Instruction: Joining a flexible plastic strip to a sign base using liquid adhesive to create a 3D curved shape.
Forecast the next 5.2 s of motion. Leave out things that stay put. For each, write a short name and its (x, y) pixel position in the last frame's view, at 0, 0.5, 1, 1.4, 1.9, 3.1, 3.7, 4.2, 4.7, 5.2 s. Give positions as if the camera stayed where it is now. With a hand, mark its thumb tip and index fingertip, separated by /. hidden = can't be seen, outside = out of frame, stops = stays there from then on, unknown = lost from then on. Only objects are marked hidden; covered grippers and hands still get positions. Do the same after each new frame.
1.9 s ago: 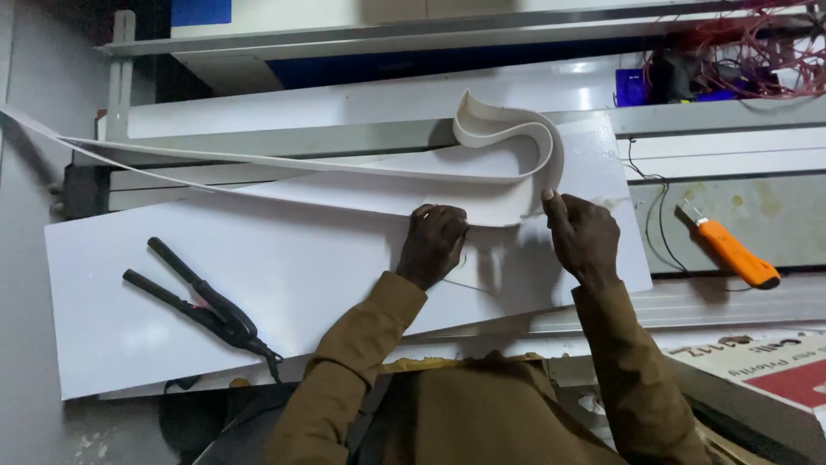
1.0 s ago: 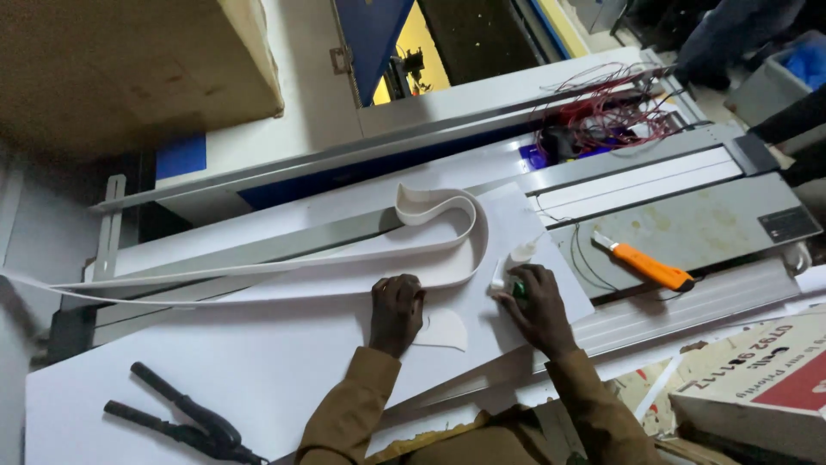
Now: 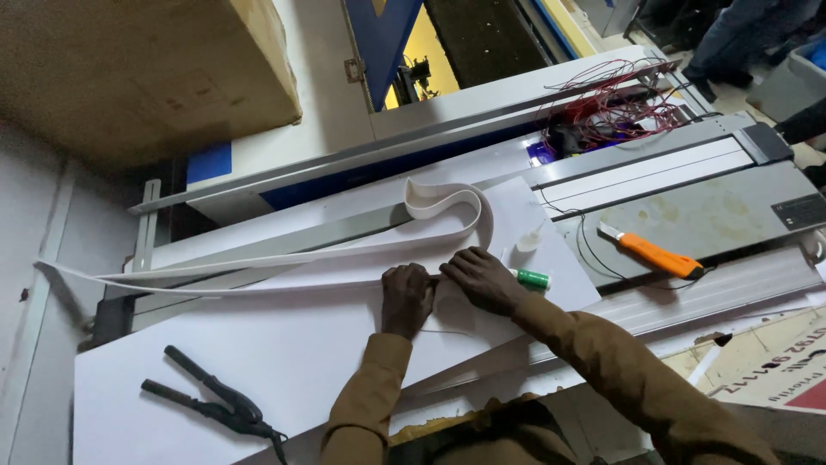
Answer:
curved white plastic strip joined to sign base: (439, 256) (442, 254) (442, 259) (440, 255) (435, 256) (428, 240) (425, 239) (425, 242) (421, 251) (422, 258)
left hand: (429, 288)/(427, 281) (432, 291)/(430, 286) (431, 290)/(427, 284) (432, 290)/(429, 282) (431, 287)/(429, 282) (430, 264)/(424, 265) (427, 262)/(422, 265) (421, 277)/(424, 269) (402, 291)/(409, 277) (402, 283)/(402, 282)
right hand: (448, 274)/(447, 272) (466, 279)/(454, 274) (479, 273)/(462, 264) (468, 277)/(447, 271) (463, 282)/(439, 276) (465, 292)/(466, 258) (438, 286)/(448, 253) (451, 308)/(439, 289) (443, 323)/(436, 300) (441, 332)/(432, 306)

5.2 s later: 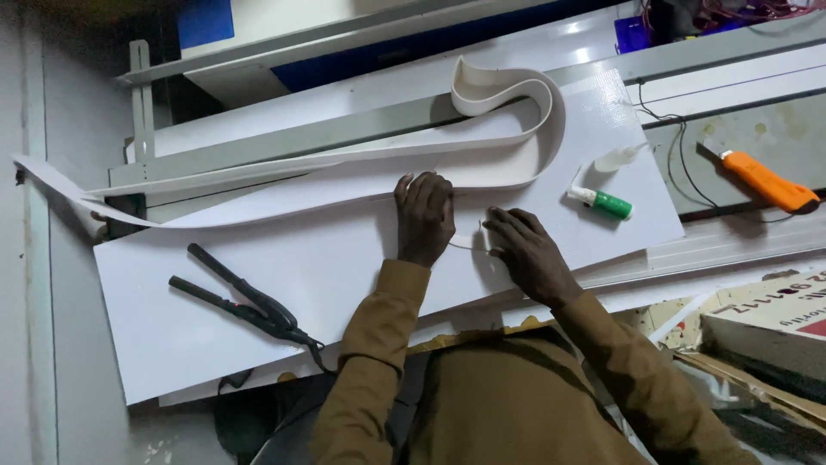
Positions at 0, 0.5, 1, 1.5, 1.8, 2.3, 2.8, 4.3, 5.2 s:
curved white plastic strip joined to sign base: (478, 164) (476, 167) (481, 170) (482, 170) (493, 160) (517, 200) (511, 200) (513, 197) (493, 180)
green spray bottle with white nozzle: (605, 204) (605, 204) (669, 197) (659, 152) (633, 174) (642, 198) (599, 168) (573, 156) (573, 156)
translucent white glue bottle: (616, 159) (616, 159) (616, 159) (616, 159) (599, 174) (591, 194) (555, 168) (537, 152) (537, 152)
left hand: (449, 192)/(451, 193) (454, 196)/(454, 191) (453, 203)/(456, 197) (458, 203)/(457, 193) (476, 187)/(472, 184) (483, 217)/(483, 216) (465, 228)/(477, 203) (480, 200)/(481, 197) (466, 182)/(467, 178)
right hand: (491, 250)/(484, 222) (515, 240)/(509, 217) (656, 206)/(676, 187) (644, 176)/(647, 146) (613, 184)/(617, 168) (602, 207)/(605, 183) (565, 177)/(564, 150) (549, 213)/(547, 204) (502, 214)/(511, 198)

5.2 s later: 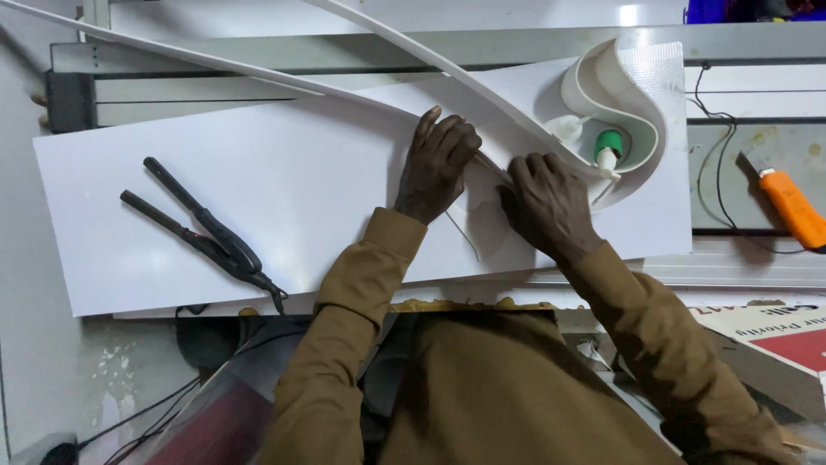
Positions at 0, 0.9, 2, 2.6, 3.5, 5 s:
curved white plastic strip joined to sign base: (506, 152) (502, 143) (521, 172) (531, 186) (519, 171) (530, 165)
left hand: (475, 148)/(477, 145) (471, 152)/(476, 148) (508, 192)/(505, 184) (501, 191)/(501, 191) (470, 167)/(479, 171) (503, 157)/(496, 169)
right hand: (506, 192)/(520, 177) (492, 173)/(493, 151) (528, 223)/(512, 175) (521, 237)/(517, 221) (513, 204)/(519, 197) (523, 185)/(525, 172)

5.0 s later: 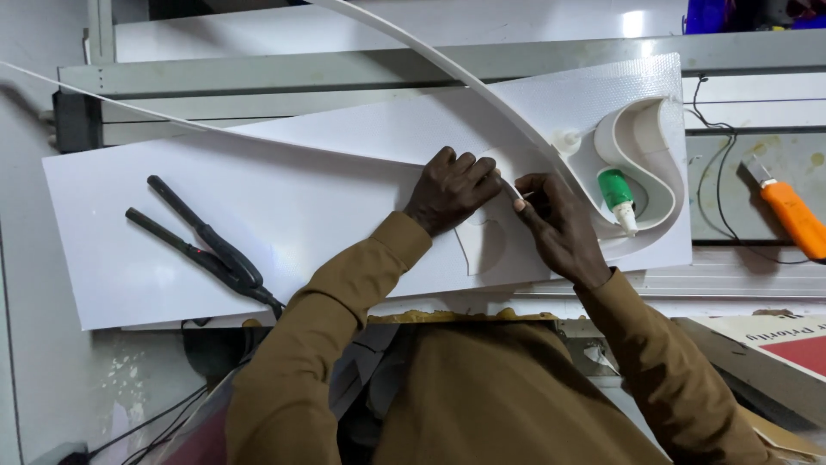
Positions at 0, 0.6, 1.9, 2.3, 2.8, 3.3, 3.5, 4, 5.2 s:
curved white plastic strip joined to sign base: (523, 178) (527, 174) (538, 198) (538, 194) (540, 188) (532, 196) stops
translucent white glue bottle: (565, 142) (565, 142) (565, 142) (569, 141) (610, 153) (566, 160) (569, 159) (565, 158) (566, 147)
left hand: (495, 170)/(489, 182) (499, 176)/(491, 180) (495, 175)/(490, 184) (494, 172)/(494, 180) (496, 178)/(490, 184) (500, 183)/(490, 185) (500, 186)/(489, 187) (501, 177)/(491, 181) (494, 177)/(490, 182)
right hand: (515, 198)/(518, 185) (516, 198)/(522, 184) (600, 167)/(595, 160) (572, 145)/(558, 118) (591, 154)/(624, 117) (557, 159)/(567, 137) (554, 160)/(565, 141) (550, 158)/(559, 142) (552, 150)/(554, 136)

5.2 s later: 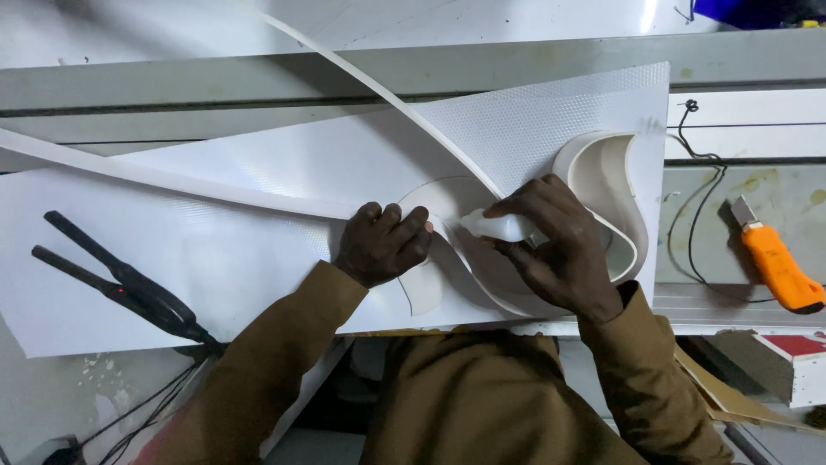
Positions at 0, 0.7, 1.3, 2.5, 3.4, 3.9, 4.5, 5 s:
curved white plastic strip joined to sign base: (471, 256) (479, 242) (483, 245) (485, 231) (491, 231) (488, 238) (481, 244) (478, 248)
green spray bottle with white nozzle: hidden (566, 263) (566, 263) (528, 247) (526, 207) (536, 204) (532, 198) (532, 198)
translucent white glue bottle: (499, 226) (559, 198) (493, 141) stops
left hand: (430, 229)/(425, 236) (427, 216)/(417, 243) (430, 215)/(419, 240) (412, 224)/(429, 224) (412, 220)/(427, 223) (415, 218)/(429, 225) (418, 217)/(428, 220) (419, 220)/(436, 218)
right hand: (480, 233)/(483, 216) (528, 215)/(547, 169) (562, 191)/(575, 140) (530, 214)/(535, 259) (540, 214)/(540, 192) (535, 213)/(564, 200) (530, 268)/(554, 272) (501, 270)/(513, 272)

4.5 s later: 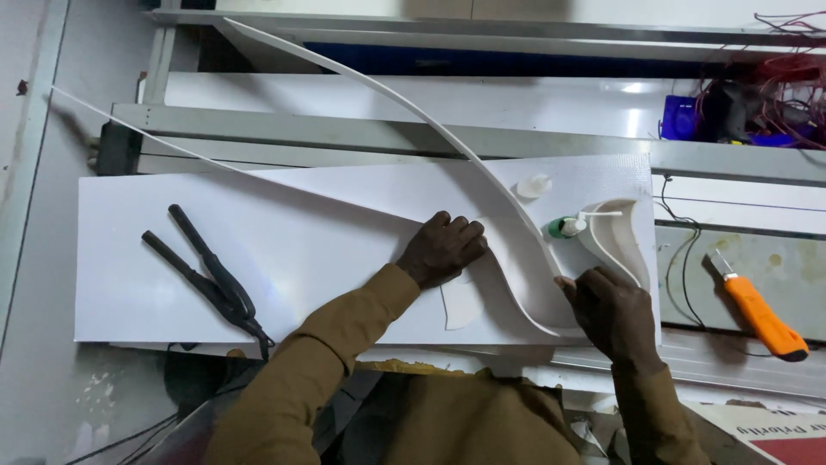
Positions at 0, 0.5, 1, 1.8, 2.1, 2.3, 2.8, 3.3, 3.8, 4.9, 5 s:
curved white plastic strip joined to sign base: (519, 269) (517, 269) (501, 232) (488, 239) (487, 237) (488, 238) (488, 237) (491, 237) (489, 239) (515, 267) (515, 262)
left hand: (465, 248)/(476, 247) (463, 255)/(481, 249) (484, 251)/(489, 244) (456, 241)/(455, 232) (458, 236)/(468, 233) (462, 238)/(466, 238) (468, 237)/(468, 240) stops
right hand: (561, 286)/(580, 292) (541, 275)/(551, 275) (501, 257)/(500, 230) (498, 258)/(497, 239) (496, 247)/(499, 239) (490, 243)/(498, 234) (487, 240)/(498, 230) (496, 248)/(495, 242) (500, 247)/(490, 245) (560, 288)/(567, 267) (542, 282)/(560, 253)

